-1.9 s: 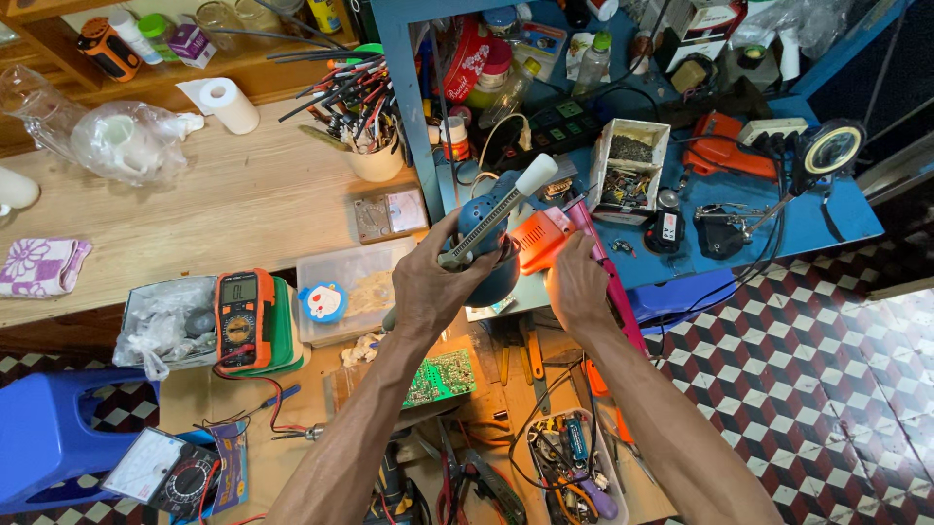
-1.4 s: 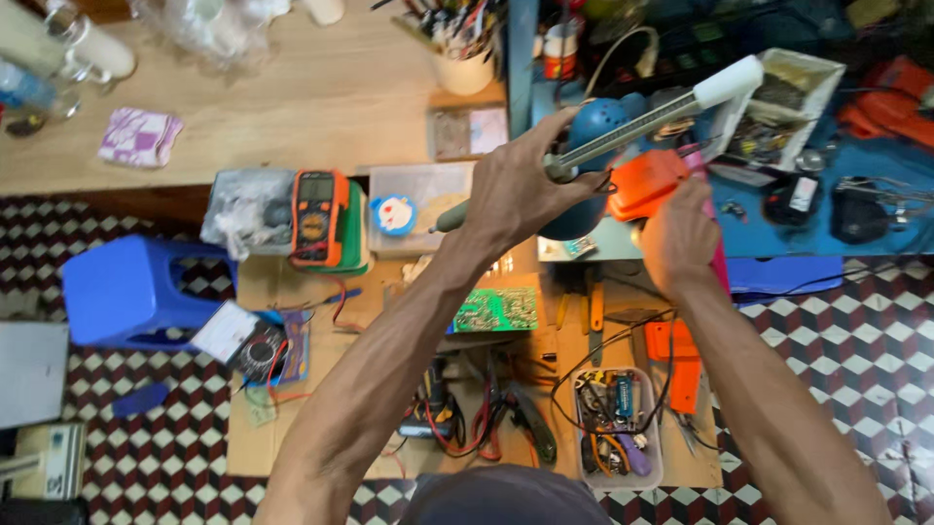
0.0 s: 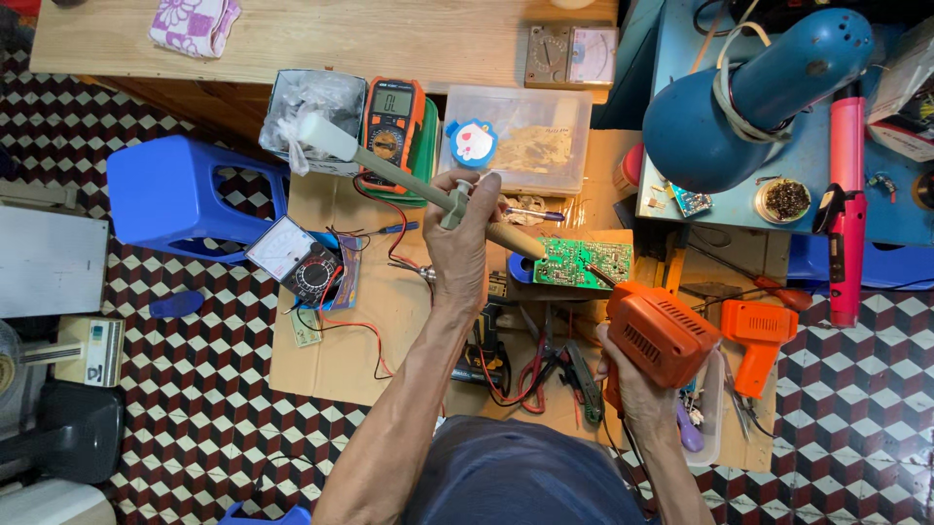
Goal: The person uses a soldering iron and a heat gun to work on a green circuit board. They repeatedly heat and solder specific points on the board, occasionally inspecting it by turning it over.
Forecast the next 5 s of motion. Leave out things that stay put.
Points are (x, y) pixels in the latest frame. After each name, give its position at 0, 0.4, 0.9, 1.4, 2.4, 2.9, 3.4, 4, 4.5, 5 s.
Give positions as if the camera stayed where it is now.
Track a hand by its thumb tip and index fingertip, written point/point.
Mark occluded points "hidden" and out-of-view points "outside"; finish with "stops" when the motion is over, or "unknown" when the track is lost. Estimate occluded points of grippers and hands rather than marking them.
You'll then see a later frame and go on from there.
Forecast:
long grey desoldering pump with white cap: (442, 200) (461, 195) (458, 198) (441, 205) (442, 201) (457, 189) stops
orange soldering gun: (657, 337) (645, 320) (640, 322) (640, 325) (631, 329) (631, 330) (632, 328) (634, 330) (630, 330) (617, 337)
left hand: (491, 182)/(478, 181) (515, 179)/(498, 174) (509, 183)/(493, 183) (489, 184)/(478, 189) (488, 183)/(477, 186) (506, 170)/(493, 173) (502, 170)/(490, 173) (505, 173)/(493, 174) (501, 170)/(490, 172) (498, 167)/(488, 170)
right hand: (602, 335)/(610, 325) (592, 326)/(617, 297) (587, 327)/(608, 300) (587, 329)/(605, 304) (582, 337)/(609, 305) (585, 339)/(603, 310) (585, 333)/(603, 305) (585, 336)/(606, 306) (589, 341)/(589, 318) (600, 345)/(615, 339)

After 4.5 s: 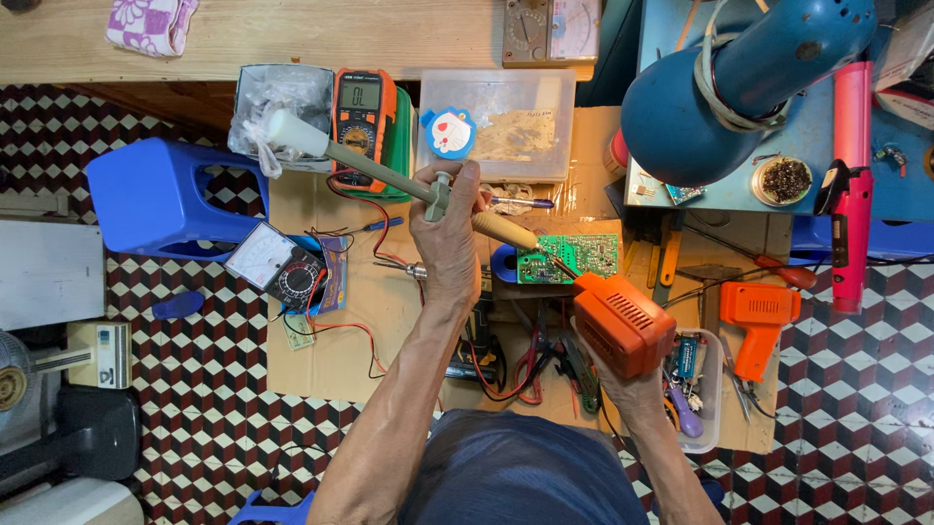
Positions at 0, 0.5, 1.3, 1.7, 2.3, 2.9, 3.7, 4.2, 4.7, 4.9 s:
long grey desoldering pump with white cap: (423, 193) (422, 190) (426, 187) (432, 186) (429, 179) (363, 225) (357, 232) (373, 243) (407, 213) (407, 205)
orange soldering gun: (622, 325) (609, 332) (613, 329) (611, 329) (625, 331) (687, 375) (700, 376) (702, 379) (698, 358) (691, 353)
left hand: (470, 171)/(461, 172) (468, 167)/(459, 170) (473, 169)/(462, 171) (482, 167)/(470, 168) (484, 159)/(460, 152) (398, 205)/(389, 192) (387, 212)/(376, 202) (391, 219)/(390, 216) (428, 192)/(432, 195) (428, 185)/(432, 187)
right hand: (580, 338)/(579, 315) (592, 340)/(607, 333) (601, 348)/(604, 336) (599, 348)/(603, 336) (588, 340)/(600, 321) (621, 371)/(631, 343) (632, 377)/(639, 354) (623, 368)/(635, 353) (607, 356)/(623, 344) (610, 345)/(627, 333)

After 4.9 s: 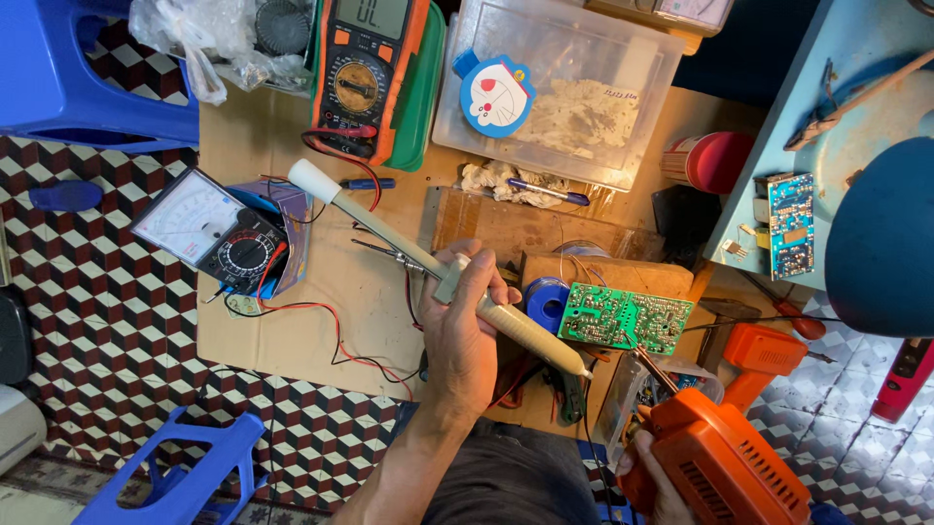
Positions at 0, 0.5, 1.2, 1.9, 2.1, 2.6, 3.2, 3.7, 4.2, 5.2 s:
long grey desoldering pump with white cap: (444, 274) (408, 300) (445, 307) (442, 303) (442, 302) (440, 296) (457, 372) outside outside (460, 435)
orange soldering gun: (721, 462) (694, 463) (661, 443) (655, 427) (662, 438) (660, 436) (705, 487) outside outside outside
left hand: (482, 257)/(479, 246) (462, 280)/(451, 276) (518, 299)/(492, 272) (509, 295)/(492, 273) (508, 294)/(491, 273) (506, 286)/(489, 263) (547, 408)/(520, 355) outside outside (523, 467)/(489, 395)
right hand: (632, 426)/(648, 408) (623, 437)/(648, 414) (600, 445)/(642, 407) (597, 436)/(612, 409) (599, 435)/(652, 407) (600, 435)/(645, 400) (641, 461)/(674, 431) outside/(702, 504) outside (878, 399)/(885, 396)

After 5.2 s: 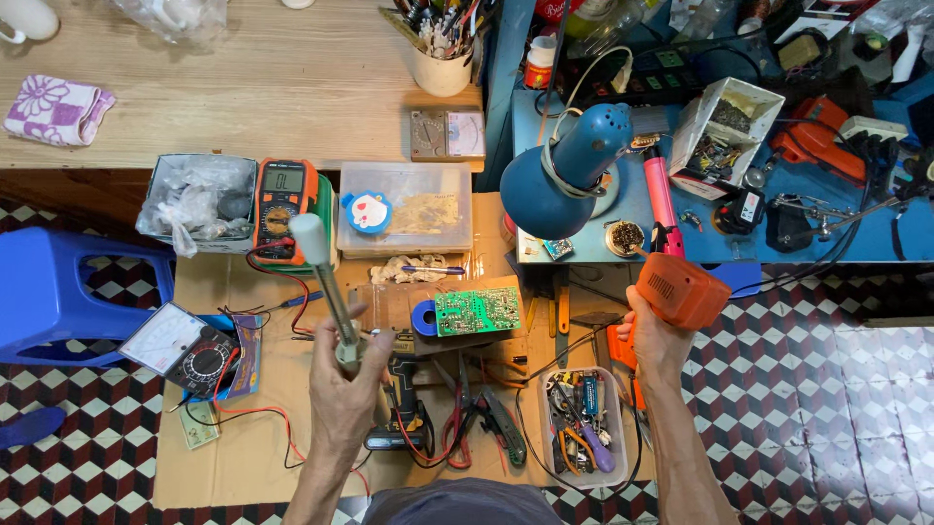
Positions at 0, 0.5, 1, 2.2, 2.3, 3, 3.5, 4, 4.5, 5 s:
long grey desoldering pump with white cap: (346, 332) (326, 287) (299, 270) (323, 261) (323, 260) (323, 260) (323, 261) (326, 260) (333, 258) (338, 252)
orange soldering gun: (680, 292) (669, 293) (585, 367) (508, 367) (509, 367) (511, 375) (515, 368) stops
left hand: (385, 339)/(364, 315) (360, 278)/(347, 254) (335, 245)/(341, 249) (369, 240)/(365, 244) (370, 240)/(365, 244) (372, 241)/(367, 245) (370, 242)/(368, 244) (374, 243)/(372, 245) (379, 240)/(377, 243) (385, 238)/(384, 243)
right hand: (632, 290)/(641, 291) (629, 291)/(643, 292) (556, 377)/(575, 347) (493, 391)/(503, 354) (493, 390)/(505, 353) (514, 397)/(517, 381) (503, 398)/(508, 365) (508, 400)/(499, 377) stops

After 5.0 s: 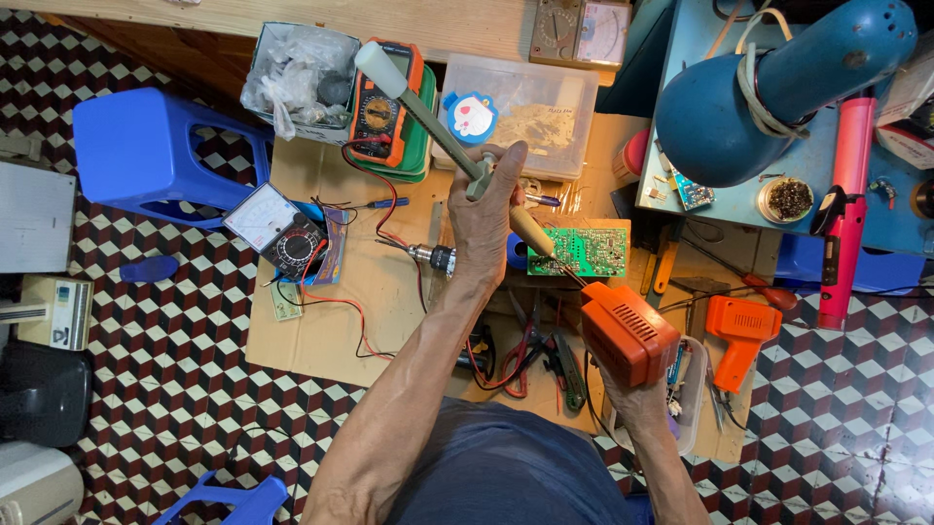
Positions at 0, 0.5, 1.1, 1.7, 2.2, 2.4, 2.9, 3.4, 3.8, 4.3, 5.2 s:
long grey desoldering pump with white cap: (468, 166) (459, 166) (382, 256) (387, 274) stops
orange soldering gun: (629, 332) (628, 338) (667, 419) (640, 397) (633, 400) (650, 406) stops
green circuit board: (576, 252) (576, 252) (576, 252) (576, 252) (575, 255) (582, 249) (545, 237) (558, 245) (565, 245) (608, 253) (611, 247)
left hand: (517, 156)/(510, 162) (506, 153)/(497, 160) (403, 260)/(381, 244) (536, 292)/(527, 220) (543, 288)/(552, 227) (553, 297)/(551, 226) (526, 292)/(547, 251) (535, 307)/(551, 251) (544, 300)/(554, 257) (597, 310)/(578, 246) (582, 291)/(585, 218)
right hand: (598, 359)/(595, 337) (591, 352)/(602, 323) (671, 440)/(707, 426) (639, 430)/(677, 408) (645, 375)/(655, 364) (600, 319)/(594, 309) (558, 285)/(554, 268) (554, 285)/(548, 271) (560, 284)/(553, 270) (596, 286)/(593, 264) (623, 278)/(611, 265)

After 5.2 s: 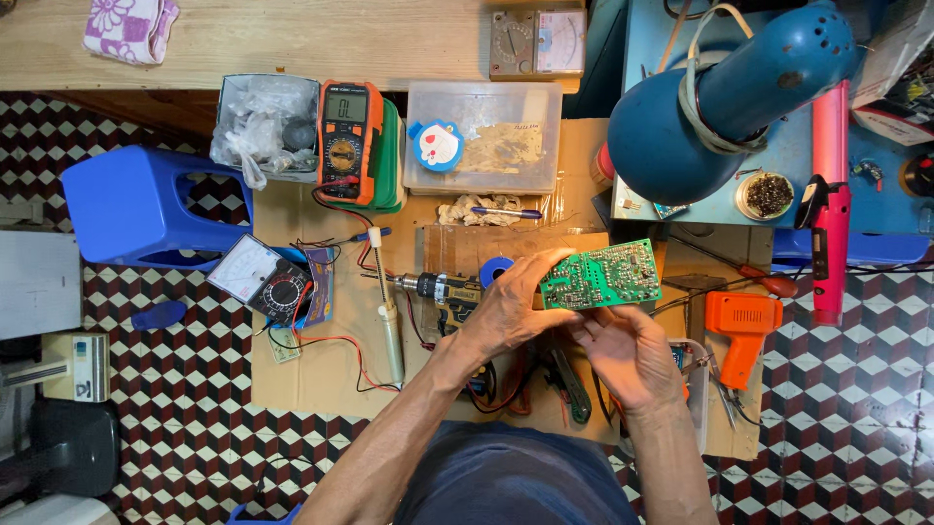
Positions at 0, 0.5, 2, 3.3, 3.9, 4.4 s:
green circuit board: (600, 276) (607, 280) (601, 279) (613, 305) (611, 303) (606, 312)
left hand: (576, 322)/(571, 246) (580, 329)/(576, 253) (560, 273)/(579, 276) (586, 290)/(593, 278) (583, 291)/(593, 280) (583, 296)/(586, 284)
right hand: (618, 302)/(605, 288) (616, 300)/(605, 279) (583, 313)/(628, 254) (655, 299)/(605, 291) (646, 303)/(609, 292) (631, 311)/(597, 312)

